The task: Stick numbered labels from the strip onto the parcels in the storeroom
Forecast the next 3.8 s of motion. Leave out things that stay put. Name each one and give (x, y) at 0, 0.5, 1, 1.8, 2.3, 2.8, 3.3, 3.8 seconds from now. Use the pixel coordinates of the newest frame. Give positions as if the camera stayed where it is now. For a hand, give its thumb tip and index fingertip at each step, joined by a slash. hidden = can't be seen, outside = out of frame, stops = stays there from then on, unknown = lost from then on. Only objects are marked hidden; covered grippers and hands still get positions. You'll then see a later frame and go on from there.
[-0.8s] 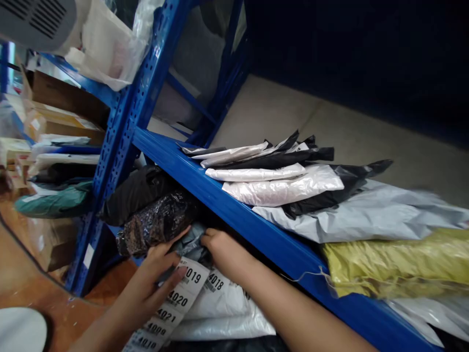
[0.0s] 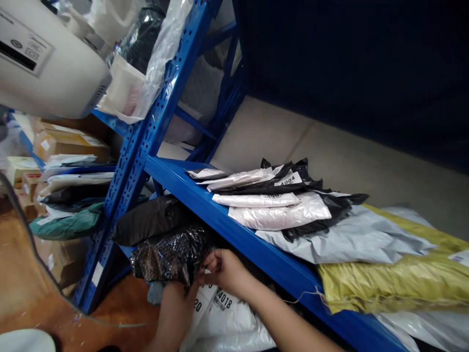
strip of numbered labels: (196, 311) (197, 316) (185, 311) (162, 302) (108, 303) (125, 269) (120, 271) (123, 279)
white label numbered 4020: (197, 305) (205, 285) (199, 271) (187, 247) (182, 263) (176, 263) hidden hidden
left hand: (204, 272)/(195, 296) (202, 266)/(200, 263) unknown
right hand: (197, 287)/(204, 270) (211, 260)/(206, 262) (222, 260)/(207, 251) (192, 247)/(190, 237) (190, 246)/(180, 251) (164, 214)/(169, 203) (161, 220)/(156, 198) (161, 226)/(154, 205)

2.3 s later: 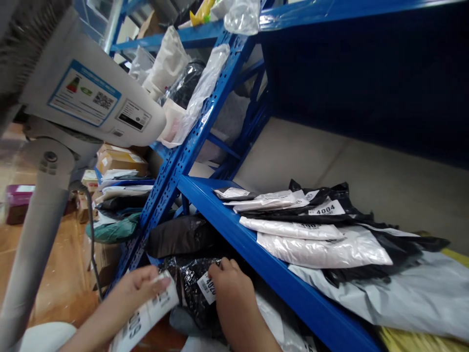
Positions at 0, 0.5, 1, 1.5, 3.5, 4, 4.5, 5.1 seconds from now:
strip of numbered labels: (143, 315) (157, 282) (153, 283) (154, 292) hidden hidden hidden hidden
left hand: (174, 269)/(157, 284) (193, 215)/(181, 225) (196, 214)/(185, 221) (189, 215)/(185, 224) unknown
right hand: (216, 268)/(206, 271) (193, 231)/(198, 220) (190, 237)/(187, 214) (189, 243)/(185, 221) outside unknown

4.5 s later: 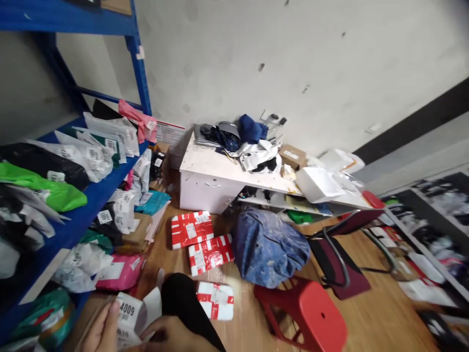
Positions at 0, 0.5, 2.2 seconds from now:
strip of numbered labels: (130, 318) outside (306, 251)
left hand: (120, 298)/(129, 302) outside/(141, 350) (314, 253)/(309, 255)
right hand: outside/(135, 346) outside/(152, 335) (309, 246)/(304, 244)

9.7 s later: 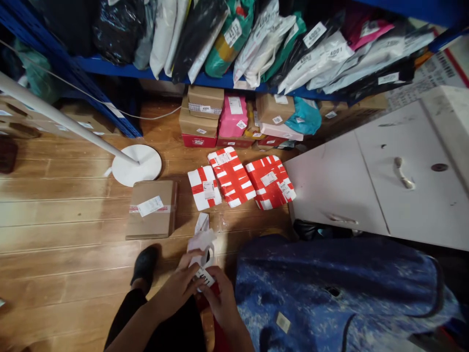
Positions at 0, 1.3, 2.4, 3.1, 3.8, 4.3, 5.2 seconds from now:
strip of numbered labels: (201, 266) hidden (169, 232) (165, 232) (153, 267) (141, 263) hidden
right hand: (202, 284)/(204, 275) (215, 207)/(216, 209) (172, 221)/(172, 223) (167, 225)/(170, 225) (185, 217)/(185, 219) (190, 206)/(190, 205) unknown

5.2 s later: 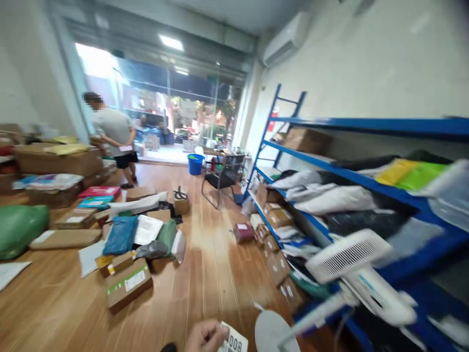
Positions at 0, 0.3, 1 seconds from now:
strip of numbered labels: (178, 344) (158, 293) (189, 237)

